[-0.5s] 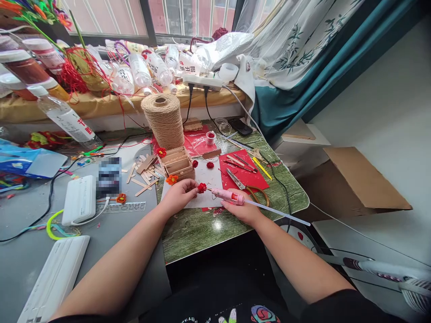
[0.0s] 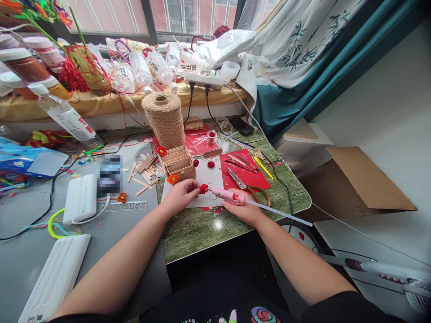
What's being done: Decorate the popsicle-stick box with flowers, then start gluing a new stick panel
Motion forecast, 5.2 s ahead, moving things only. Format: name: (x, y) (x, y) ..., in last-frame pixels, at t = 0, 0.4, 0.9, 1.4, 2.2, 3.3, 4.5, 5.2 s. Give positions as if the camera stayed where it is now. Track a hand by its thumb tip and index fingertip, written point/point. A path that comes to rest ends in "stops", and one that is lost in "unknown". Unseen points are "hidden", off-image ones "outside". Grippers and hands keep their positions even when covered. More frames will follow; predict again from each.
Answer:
pink hot glue gun: (234, 197) (234, 196) (234, 196) (235, 195) (276, 178) (268, 179) stops
red pipe-cleaner flower with yellow center: (204, 188) (203, 188) (203, 188) (202, 185) (202, 183) (187, 175) (194, 209) (195, 197)
left hand: (202, 190)/(201, 190) (201, 190)/(200, 190) (201, 190)/(200, 190) (201, 187)/(199, 187) (197, 190)/(199, 186) (184, 184)/(185, 180) (188, 220)/(195, 218) (176, 198)/(179, 195)
right hand: (222, 204)/(221, 199) (222, 203)/(219, 194) (221, 202)/(218, 193) (225, 201)/(221, 191) (263, 184)/(261, 177) (268, 208)/(271, 209) (216, 234)/(216, 235) (200, 197)/(197, 197)

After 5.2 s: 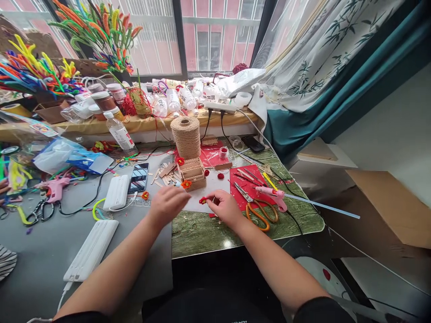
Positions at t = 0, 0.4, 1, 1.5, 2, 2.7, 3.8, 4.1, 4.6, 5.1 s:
red pipe-cleaner flower with yellow center: (203, 200) (196, 189) (194, 189) (197, 188) hidden hidden hidden (196, 188) stops
left hand: (187, 198)/(190, 196) (185, 179)/(174, 163) (191, 183)/(175, 161) unknown
right hand: (207, 201)/(205, 200) (201, 192)/(198, 191) (198, 189)/(196, 188) (199, 189)/(196, 188) (200, 185)/(202, 184) (199, 185)/(205, 174) stops

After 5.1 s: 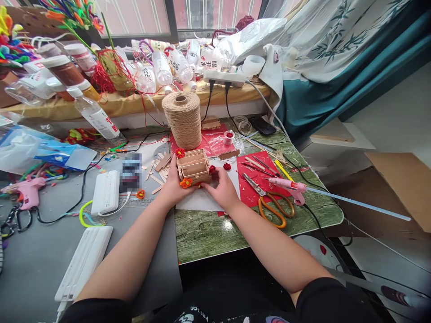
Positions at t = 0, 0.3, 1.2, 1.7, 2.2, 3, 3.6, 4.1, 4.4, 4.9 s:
red pipe-cleaner flower with yellow center: (200, 186) (201, 185) (200, 185) (200, 183) (202, 176) (207, 177) (205, 177) (201, 180) stops
popsicle-stick box: (194, 168) (194, 167) (193, 168) (193, 167) (199, 164) (203, 165) (202, 166) (199, 168) stops
left hand: (198, 188)/(175, 154) (198, 189)/(175, 154) (198, 190)/(173, 154) (194, 190)/(174, 152) (193, 180)/(179, 156) (196, 181)/(178, 156) (196, 181)/(178, 156) (199, 183)/(178, 156) (198, 181)/(180, 157) (201, 183)/(181, 157)
right hand: (203, 184)/(209, 170) (205, 185)/(210, 170) (205, 187)/(209, 171) (211, 184)/(210, 169) (212, 184)/(217, 164) (211, 182)/(219, 162) (209, 184)/(219, 163) (207, 185)/(216, 167) (207, 184)/(215, 167) (207, 181)/(216, 170)

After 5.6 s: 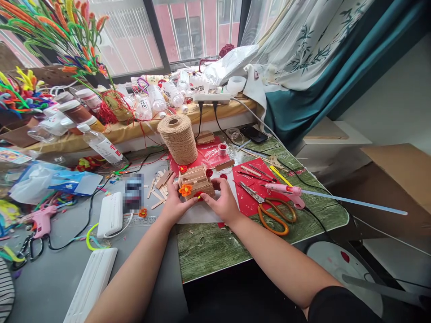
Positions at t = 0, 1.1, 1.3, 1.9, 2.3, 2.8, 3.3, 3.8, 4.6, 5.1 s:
red pipe-cleaner flower with yellow center: (199, 196) (200, 196) (200, 195) (199, 201) (199, 198) (196, 190) (200, 190) (204, 200) stops
popsicle-stick box: (197, 183) (196, 183) (196, 183) (195, 184) (194, 182) (191, 178) (190, 176) (198, 184) stops
left hand: (198, 198)/(177, 173) (196, 197)/(176, 174) (195, 197)/(177, 174) (197, 197)/(177, 174) (196, 203)/(176, 173) (188, 192)/(169, 172) (191, 197)/(168, 174) (191, 204)/(172, 175) (180, 201)/(165, 177) (159, 187)/(158, 190)
right hand: (203, 195)/(211, 182) (202, 198)/(210, 182) (202, 197)/(209, 182) (202, 196)/(209, 185) (210, 194)/(209, 182) (210, 198)/(211, 176) (198, 238)/(194, 234) (229, 235)/(231, 236) (219, 227)/(221, 229) (217, 228)/(222, 232)

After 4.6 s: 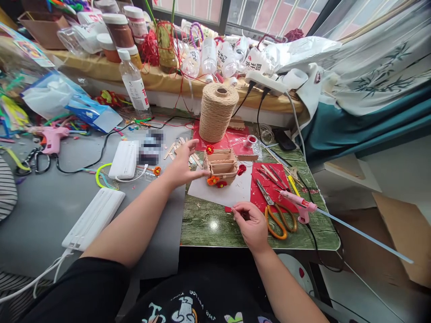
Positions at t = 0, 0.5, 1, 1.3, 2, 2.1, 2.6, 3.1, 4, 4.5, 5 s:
left hand: (206, 173)/(199, 144) (193, 151)/(188, 153) (237, 228)/(242, 228) (241, 227)/(249, 228) (238, 222)/(239, 220) (238, 222)/(239, 222) (237, 221)/(249, 221) (235, 211)/(238, 212) (217, 180)/(217, 180) (205, 154)/(200, 141) (215, 178)/(212, 144)
right hand: (235, 210)/(235, 212) (233, 211)/(235, 215) (240, 218)/(240, 215) (250, 229)/(247, 224) (245, 224)/(242, 219) (248, 224)/(244, 221) (255, 225)/(251, 223) (247, 219)/(242, 212) (264, 215)/(259, 225) (262, 198)/(260, 194) (241, 187)/(244, 170)

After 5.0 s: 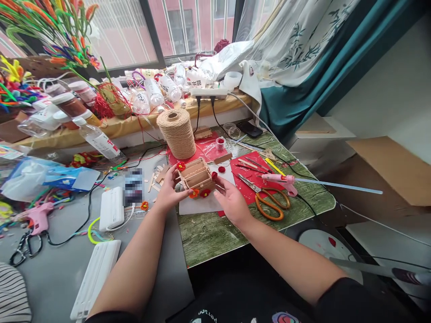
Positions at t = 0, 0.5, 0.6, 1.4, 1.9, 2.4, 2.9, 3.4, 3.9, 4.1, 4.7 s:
red pipe-cleaner flower with yellow center: (205, 193) (206, 199) (203, 197) (166, 173) (177, 176) (179, 171) (170, 198) (193, 213) (198, 206) (200, 203) (205, 196)
popsicle-stick box: (196, 177) (204, 183) (201, 182) (177, 167) (183, 169) (181, 165) (183, 178) (201, 192) (224, 180) (221, 178) (210, 180)
left hand: (192, 192)/(180, 164) (186, 187)/(193, 171) (183, 184)/(191, 171) (151, 172)/(169, 164) (158, 174)/(173, 165) (158, 172)/(170, 164) (156, 179)/(172, 170) (172, 193)/(184, 184) (175, 177)/(176, 179) (176, 177)/(177, 184) (200, 200)/(198, 177)
right hand: (213, 192)/(213, 176) (217, 199)/(220, 177) (215, 200)/(218, 176) (223, 225)/(216, 227) (211, 206)/(207, 191) (204, 275)/(207, 273) (231, 225)/(227, 202) (206, 219)/(224, 179) (244, 175)/(217, 172) (241, 175)/(217, 170) (213, 202)/(230, 166)

